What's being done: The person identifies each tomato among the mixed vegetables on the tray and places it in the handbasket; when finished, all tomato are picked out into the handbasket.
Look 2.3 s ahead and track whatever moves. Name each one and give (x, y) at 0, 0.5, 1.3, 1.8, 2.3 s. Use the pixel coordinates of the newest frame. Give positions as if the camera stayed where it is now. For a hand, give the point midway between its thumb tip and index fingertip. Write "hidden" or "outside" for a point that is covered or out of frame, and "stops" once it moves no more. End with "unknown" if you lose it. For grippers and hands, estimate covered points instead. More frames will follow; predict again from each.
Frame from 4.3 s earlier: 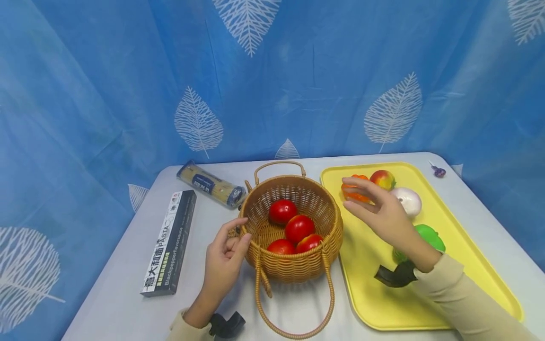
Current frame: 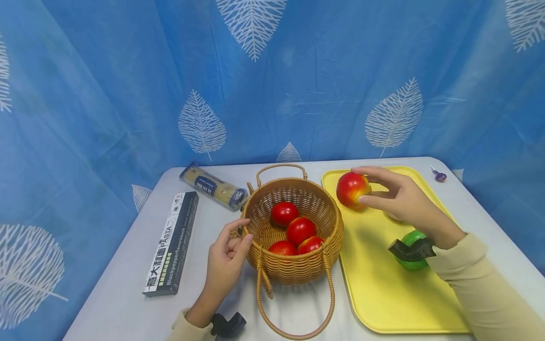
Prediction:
red and yellow tomato: (353, 190) (339, 193) (324, 202) (321, 205) hidden
right hand: (360, 185) (347, 191) (331, 202) (327, 205) unknown

